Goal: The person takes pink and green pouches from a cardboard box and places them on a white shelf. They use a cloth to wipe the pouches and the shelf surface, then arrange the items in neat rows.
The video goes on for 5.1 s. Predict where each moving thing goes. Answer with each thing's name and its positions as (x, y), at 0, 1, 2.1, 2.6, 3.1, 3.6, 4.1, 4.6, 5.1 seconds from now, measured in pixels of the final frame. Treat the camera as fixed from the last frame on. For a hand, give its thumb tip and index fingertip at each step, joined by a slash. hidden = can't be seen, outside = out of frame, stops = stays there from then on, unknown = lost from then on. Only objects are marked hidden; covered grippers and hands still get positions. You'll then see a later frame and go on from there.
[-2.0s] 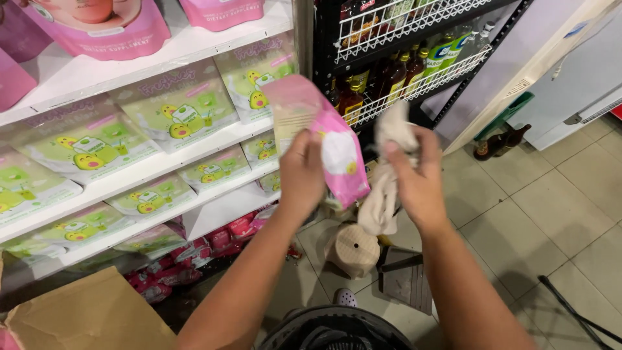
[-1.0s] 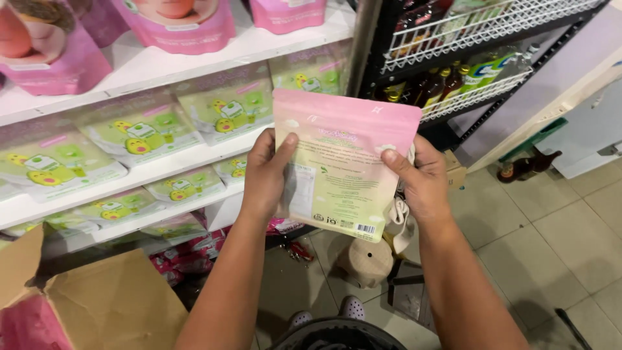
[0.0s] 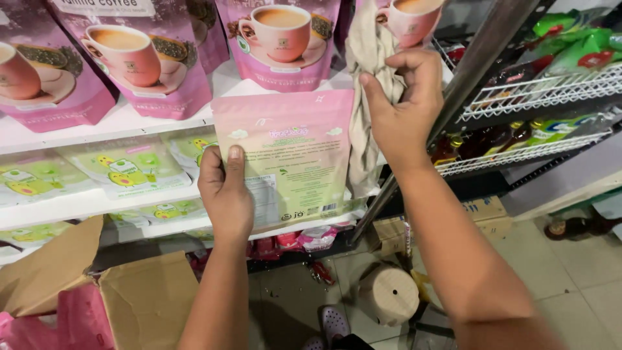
pink and green avocado pouch: (284, 160) (273, 159) (291, 184) (321, 208) (319, 205) (329, 204) (383, 208) (407, 208) (337, 218)
beige cloth: (369, 97) (345, 92) (349, 92) (355, 97) (362, 99) stops
left hand: (234, 149)/(240, 161) (224, 147)/(231, 160) (247, 169)/(248, 180) (278, 186)/(281, 195) (272, 186)/(276, 196) (275, 188)/(280, 197) (375, 243)/(337, 203) (404, 251)/(386, 218) (331, 247)/(327, 231)
right hand: (364, 77)/(392, 63) (325, 68)/(334, 44) (339, 90)/(339, 66) (340, 117)/(341, 66) (382, 131)/(390, 93) (385, 203)/(388, 176) (409, 217)/(406, 210) (395, 232)/(405, 235) (360, 235)/(374, 213)

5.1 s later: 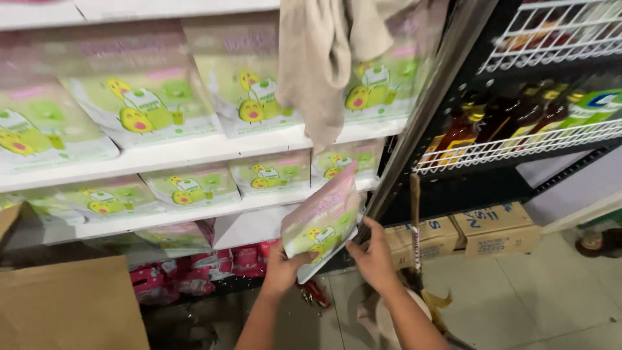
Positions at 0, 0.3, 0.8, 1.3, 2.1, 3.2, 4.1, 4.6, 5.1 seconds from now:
pink and green avocado pouch: (323, 224) (304, 240) (273, 244) (262, 223) (274, 205) (273, 190) (274, 182) (275, 178) (276, 175)
left hand: (315, 256)/(311, 238) (295, 263)/(295, 247) (257, 253)/(260, 239) (253, 229)/(250, 216) (270, 203)/(247, 192) (271, 206)/(267, 191) (277, 199)/(268, 188) (273, 193)/(269, 181) (275, 193)/(270, 180)
right hand: (349, 244)/(365, 219) (324, 248)/(333, 229) (293, 250)/(297, 238) (287, 228)/(292, 218) (283, 215)/(297, 196) (282, 207)/(287, 191) (279, 198)/(282, 184) (278, 193)/(284, 178) (281, 190)/(286, 176)

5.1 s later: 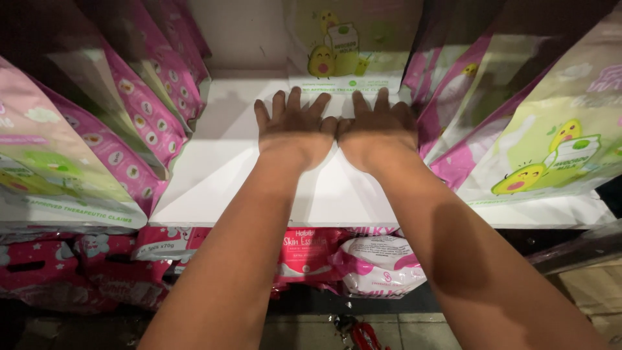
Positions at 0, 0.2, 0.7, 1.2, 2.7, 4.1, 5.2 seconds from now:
left hand: (332, 120)/(322, 95) (338, 120)/(322, 95) (343, 127)/(328, 82) (423, 241)/(394, 145) unknown
right hand: (347, 120)/(360, 94) (347, 117)/(363, 91) (362, 170)/(359, 118) (473, 288)/(470, 178) unknown

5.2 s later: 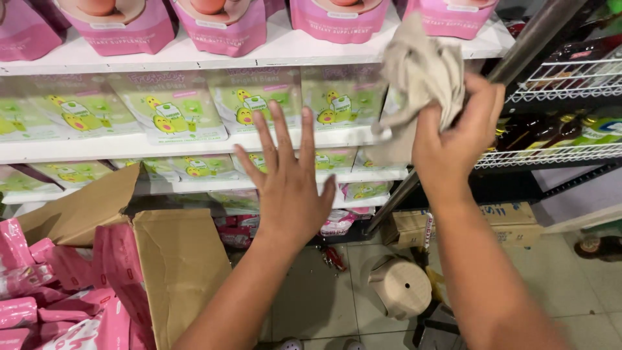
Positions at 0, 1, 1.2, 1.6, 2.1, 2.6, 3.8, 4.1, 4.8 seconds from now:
beige cloth: (420, 87) (344, 163) (361, 175) (349, 195) (324, 212) (311, 204) (303, 192) (324, 194) (367, 207)
pink and green avocado pouch: (236, 200) (236, 200) (236, 200) (236, 200) (236, 200) (236, 200) (250, 198) (287, 201) (333, 208)
left hand: (333, 179)/(302, 109) (353, 184)/(351, 159) (369, 191)/(364, 151) (345, 216)/(339, 177) (300, 220)/(290, 203) (281, 212)/(269, 189) (289, 202)/(272, 189) (323, 212)/(310, 192) (311, 199)/(309, 196)
right hand: (440, 106)/(455, 83) (346, 194)/(370, 145) (346, 197)/(359, 159) (339, 206)/(350, 183) (315, 221)/(329, 204) (303, 212)/(314, 198) (297, 203)/(305, 187) (316, 199)/(319, 184) (353, 208)/(355, 192)

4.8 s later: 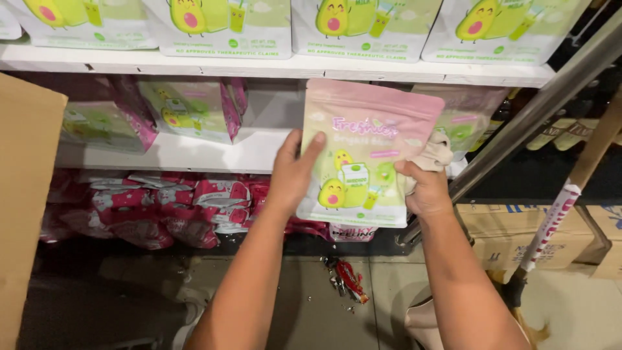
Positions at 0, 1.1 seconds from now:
beige cloth: (431, 160) (358, 180)
pink and green avocado pouch: (363, 156) (340, 143)
left hand: (318, 135)/(315, 135) (300, 134)/(311, 131)
right hand: (398, 165)/(404, 136) (344, 215)/(344, 187)

